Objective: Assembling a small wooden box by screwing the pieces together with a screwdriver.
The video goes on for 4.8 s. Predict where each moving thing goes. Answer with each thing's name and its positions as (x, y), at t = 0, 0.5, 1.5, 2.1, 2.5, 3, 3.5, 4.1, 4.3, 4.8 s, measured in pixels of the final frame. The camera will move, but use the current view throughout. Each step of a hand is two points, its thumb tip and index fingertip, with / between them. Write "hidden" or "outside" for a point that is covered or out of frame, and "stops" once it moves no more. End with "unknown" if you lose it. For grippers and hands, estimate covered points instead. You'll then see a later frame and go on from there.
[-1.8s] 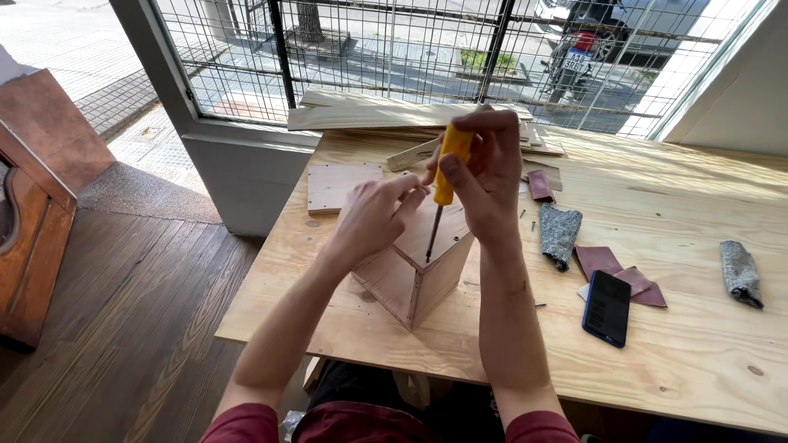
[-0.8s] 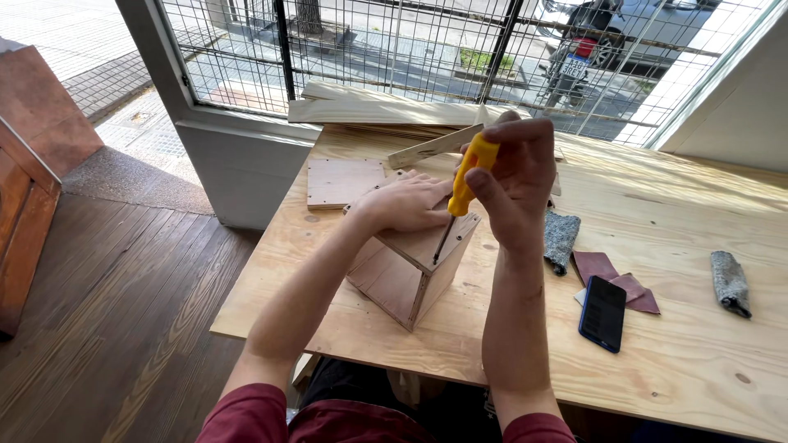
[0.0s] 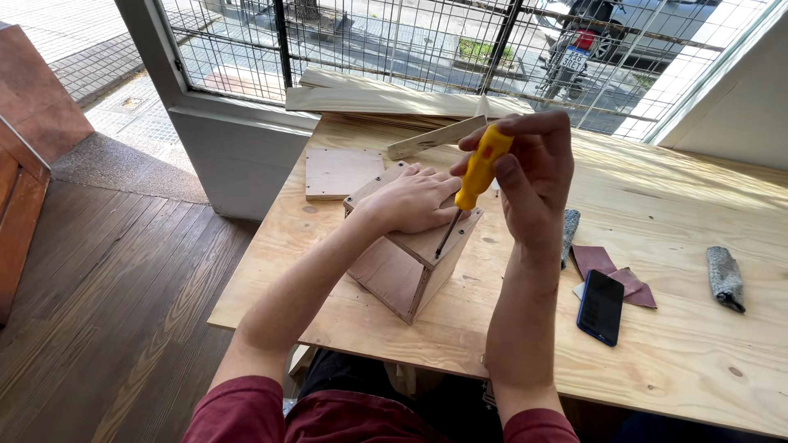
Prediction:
yellow-handled screwdriver: (468, 193) (465, 193) (461, 202) (461, 202) (460, 200) (465, 200) (464, 199) (463, 205) (457, 204) (448, 203)
right hand: (508, 152)/(505, 122) (490, 161)/(517, 125) (476, 172)/(488, 135) (467, 177)/(494, 142) (459, 180)/(491, 135) (470, 171)/(503, 134) (487, 156)/(493, 123) (469, 175)/(494, 139) (474, 174)/(479, 138) (446, 179)/(468, 133)

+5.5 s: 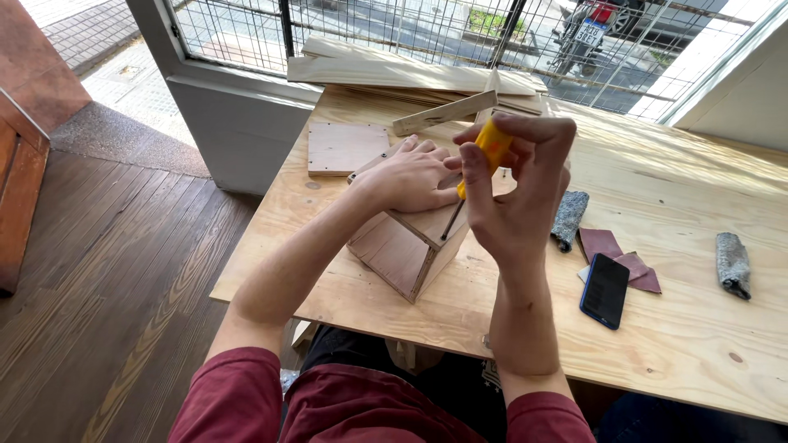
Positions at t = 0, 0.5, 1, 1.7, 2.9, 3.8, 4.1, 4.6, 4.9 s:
yellow-handled screwdriver: (468, 182) (469, 180) (483, 169) (477, 183) (480, 177) (480, 170) (474, 173) stops
left hand: (461, 193)/(459, 178) (466, 194)/(456, 175) (453, 196)/(447, 181) (455, 194)/(442, 179) (464, 188)/(461, 170) (463, 192)/(452, 171) (468, 196)/(451, 177) (468, 192)/(452, 174) (467, 187)/(458, 168)
right hand: (462, 151)/(499, 118) (475, 135)/(513, 112) (488, 132)/(521, 118) (471, 119)/(481, 91) (526, 133)/(507, 105) (511, 113)/(501, 85) (498, 140)/(500, 104) (508, 148)/(496, 125) (500, 133)/(485, 102)

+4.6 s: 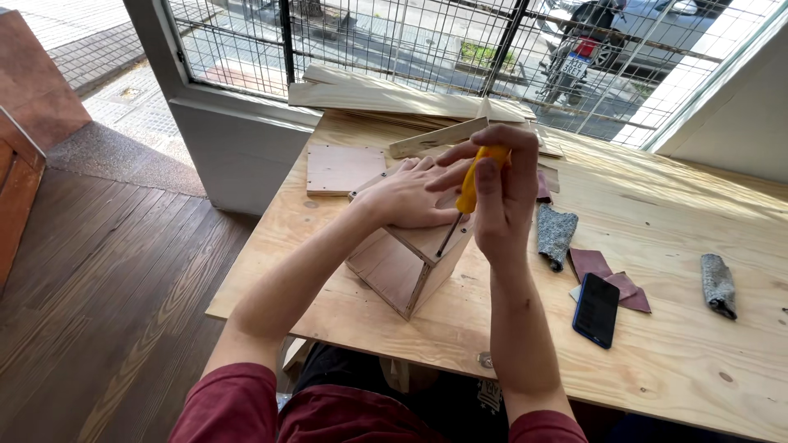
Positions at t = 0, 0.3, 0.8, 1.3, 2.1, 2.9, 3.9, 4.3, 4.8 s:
yellow-handled screwdriver: (468, 201) (469, 199) (471, 203) (464, 205) (478, 194) (503, 262) (484, 291) stops
small dark screw: (438, 255) (438, 253) (439, 252) (441, 252) (441, 251) (445, 256) (442, 258) (388, 231) hidden
small dark screw: hidden hidden hidden hidden hidden hidden (520, 290) (510, 229) (458, 239)
left hand: (463, 214)/(447, 197) (462, 209)/(452, 191) (462, 208)/(451, 186) (463, 212)/(458, 191) (462, 213)/(453, 192) (469, 213)/(459, 196) (470, 245)/(447, 194) (419, 245)/(455, 207) (425, 260)/(443, 201)
right hand: (499, 172)/(488, 152) (492, 159)/(478, 131) (478, 167)/(481, 134) (480, 170)/(481, 139) (498, 150)/(503, 117) (494, 260)/(512, 267) (524, 302)/(526, 302) (529, 229)/(516, 241) (473, 233)/(470, 237)

